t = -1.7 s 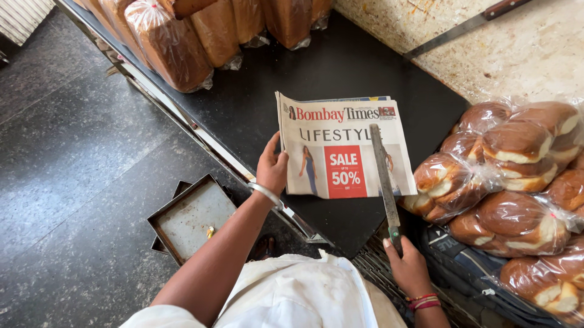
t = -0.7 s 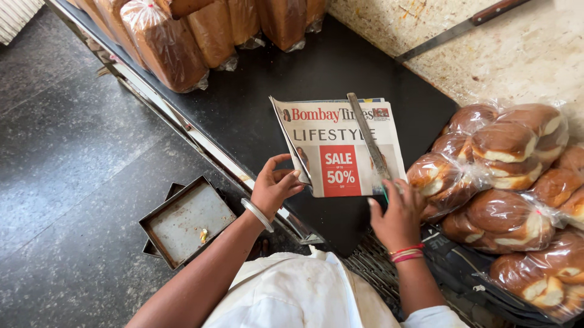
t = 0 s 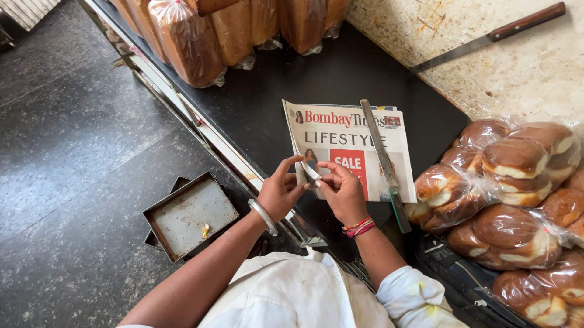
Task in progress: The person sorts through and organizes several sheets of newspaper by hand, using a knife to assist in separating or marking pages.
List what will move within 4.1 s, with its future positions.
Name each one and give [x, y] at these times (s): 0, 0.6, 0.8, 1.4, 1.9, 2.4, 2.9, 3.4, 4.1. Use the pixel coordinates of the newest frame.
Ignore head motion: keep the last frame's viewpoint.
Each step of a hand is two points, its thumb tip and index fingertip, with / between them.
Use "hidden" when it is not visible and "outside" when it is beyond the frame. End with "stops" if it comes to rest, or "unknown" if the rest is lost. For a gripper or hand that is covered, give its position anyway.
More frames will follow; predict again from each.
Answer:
green-handled long knife: [385, 166] [385, 166] [385, 166] [386, 164] [399, 179] [398, 179] [390, 141] [364, 167] [363, 192]
Bombay Times newspaper: [349, 152] [349, 154] [350, 155] [350, 154] [346, 153] [342, 157] [330, 135] [334, 131] [333, 131]
left hand: [307, 185]/[302, 159] [312, 193]/[302, 158] [312, 191]/[301, 158] [300, 193]/[291, 168] [286, 199]/[295, 181] [283, 203]/[293, 182] [294, 194]/[296, 173] [305, 177]/[299, 172] [306, 176]/[301, 173]
right hand: [319, 183]/[320, 165] [318, 182]/[324, 163] [319, 182]/[324, 163] [391, 213]/[401, 191] [397, 212]/[403, 202] [387, 209]/[384, 203] [384, 168]/[379, 164] [373, 215]/[380, 205] [377, 249]/[383, 239]

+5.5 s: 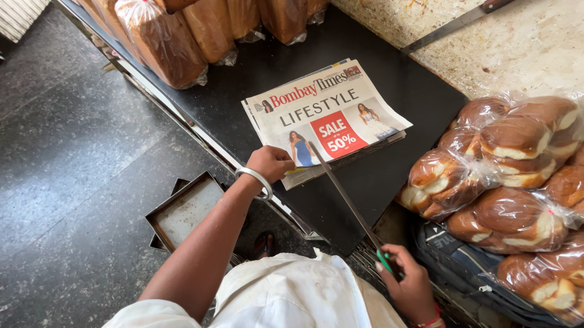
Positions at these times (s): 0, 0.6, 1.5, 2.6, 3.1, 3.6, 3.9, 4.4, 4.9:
green-handled long knife: [354, 210] [364, 221] [366, 164] [335, 148] [327, 166] [333, 165] [337, 165] [347, 160] [362, 140]
Bombay Times newspaper: [327, 117] [329, 117] [317, 116] [296, 121] [294, 120] [305, 114] [289, 118] [278, 120] [294, 133]
left hand: [292, 166]/[290, 166] [292, 165]/[291, 167] [281, 176]/[277, 179] [266, 182]/[263, 184] [275, 171]/[253, 158] [270, 152]/[270, 156] [242, 156]/[244, 157] [235, 163]/[231, 160] [276, 177]/[274, 173]
right hand: [378, 264]/[383, 249] [409, 277]/[411, 260] [408, 196]/[407, 183] [359, 202]/[366, 195] [354, 216]/[364, 207] [360, 218]/[367, 214] [368, 213]/[374, 211] [371, 212]/[380, 214] [372, 184]/[385, 167]

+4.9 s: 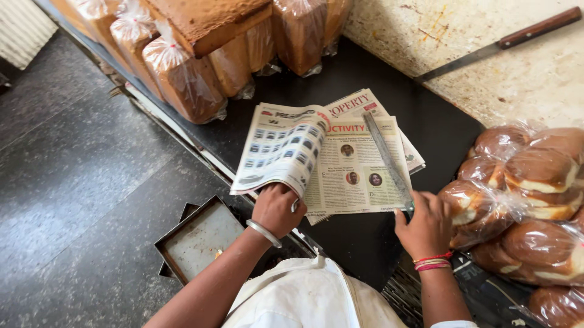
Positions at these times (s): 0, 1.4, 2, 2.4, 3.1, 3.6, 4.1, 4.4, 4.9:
green-handled long knife: [392, 169] [417, 219] [417, 219] [417, 219] [417, 219] [445, 228] [490, 181] [324, 199] [287, 232]
Bombay Times newspaper: [318, 159] [319, 170] [320, 161] [297, 164] [287, 166] [311, 166] [298, 167] [295, 167] [337, 167]
left hand: [301, 203]/[298, 198] [284, 190]/[278, 177] [269, 169]/[270, 174] [197, 183]/[197, 186] [169, 192]/[170, 199] [239, 174]/[234, 176] [231, 172]/[228, 172] [254, 178]/[245, 183] [311, 182]/[307, 173]
right hand: [396, 208]/[408, 192] [298, 195]/[314, 195] [363, 186]/[353, 186] [375, 204]/[370, 206] [369, 204]/[370, 210] [415, 229]/[427, 209] [467, 238]/[484, 220] [374, 248]/[379, 225] [328, 275]/[341, 247]

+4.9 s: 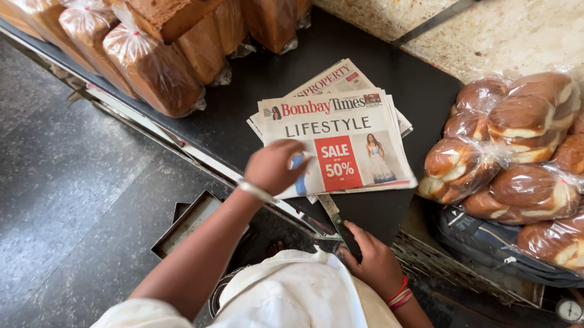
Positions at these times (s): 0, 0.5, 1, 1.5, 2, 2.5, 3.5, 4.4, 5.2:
green-handled long knife: [328, 205] [346, 192] [421, 212] [471, 212] [421, 201] [421, 202] [440, 207] [362, 193] [366, 175]
Bombay Times newspaper: [334, 143] [327, 128] [312, 133] [315, 133] [315, 132] [319, 132] [324, 137] [325, 147] [314, 139]
left hand: [311, 162]/[305, 154] [296, 195]/[286, 179] [292, 181]/[270, 177] [296, 174]/[273, 160] [299, 177]/[276, 156] [355, 168]/[361, 137] [379, 171]/[372, 138] [311, 174]/[318, 145] [309, 174]/[311, 145]
right hand: [340, 249]/[348, 220] [351, 224]/[344, 197] [396, 219]/[384, 201] [402, 212]/[396, 201] [397, 213]/[396, 225] [400, 209]/[410, 223] [406, 233]/[413, 248] [359, 228]/[365, 234] [353, 208]/[370, 217]

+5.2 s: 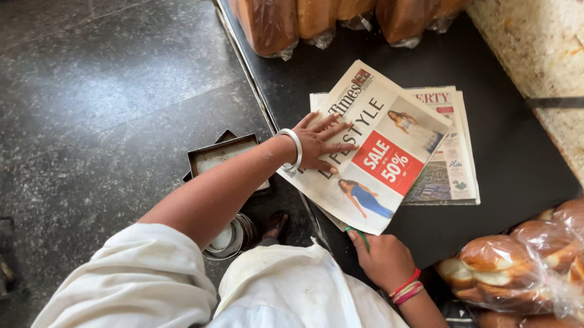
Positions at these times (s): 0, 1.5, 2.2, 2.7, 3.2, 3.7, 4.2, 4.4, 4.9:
green-handled long knife: [350, 229] [294, 225] [458, 206] [483, 183] [475, 136] [564, 128] outside outside [468, 151]
Bombay Times newspaper: [365, 146] [366, 149] [353, 153] [312, 132] [318, 94] [327, 94] [349, 91] [319, 118] [319, 118]
Times Property newspaper: [438, 159] [438, 159] [438, 159] [438, 159] [438, 159] [441, 163] [575, 197] [454, 181] [401, 179]
left hand: [336, 177]/[358, 149] [338, 176]/[359, 146] [282, 165]/[285, 169] [256, 112]/[240, 92] [264, 76]/[244, 52] [272, 72]/[258, 48] [306, 57]/[277, 40] [297, 120]/[330, 139] [341, 188]/[349, 194]
right hand: [356, 237]/[368, 255] [330, 250]/[342, 261] [450, 268]/[441, 284] [439, 227]/[437, 231] [450, 184]/[471, 185] [502, 199]/[516, 205] outside [547, 256]/[558, 263] [418, 225]/[428, 224]

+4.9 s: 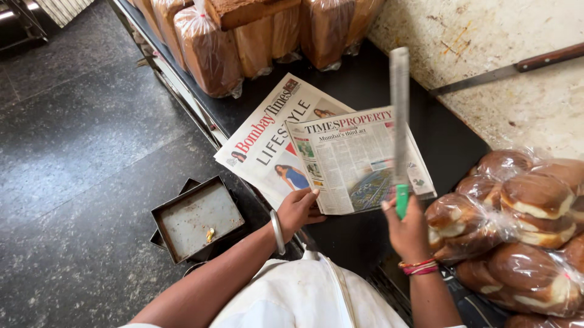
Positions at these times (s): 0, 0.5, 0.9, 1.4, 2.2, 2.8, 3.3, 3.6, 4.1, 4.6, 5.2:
green-handled long knife: [401, 135] [390, 168] [394, 184] [409, 192] [415, 201] [428, 207] [439, 211] [438, 217] [429, 226] [445, 232] [389, 225]
Times Property newspaper: [360, 162] [378, 153] [384, 153] [388, 148] [387, 148] [386, 148] [384, 146] [382, 146] stops
left hand: [315, 192]/[323, 196] [331, 184]/[316, 181] [350, 209]/[349, 180] [344, 187]/[342, 187] [335, 184]/[330, 173] [345, 181]/[332, 173] [347, 182]/[335, 173] [347, 182]/[335, 174] [348, 184]/[337, 175] [342, 179]/[337, 177] [339, 182]/[336, 179]
right hand: [384, 202]/[392, 200] [378, 228]/[382, 231] [380, 239]/[384, 244] [392, 247]/[396, 250] [402, 262]/[406, 265] [413, 268]/[416, 271] [419, 273]/[422, 278] [418, 279]/[421, 284] [419, 290]/[416, 293] [439, 292]/[430, 304] [412, 277]/[410, 293]

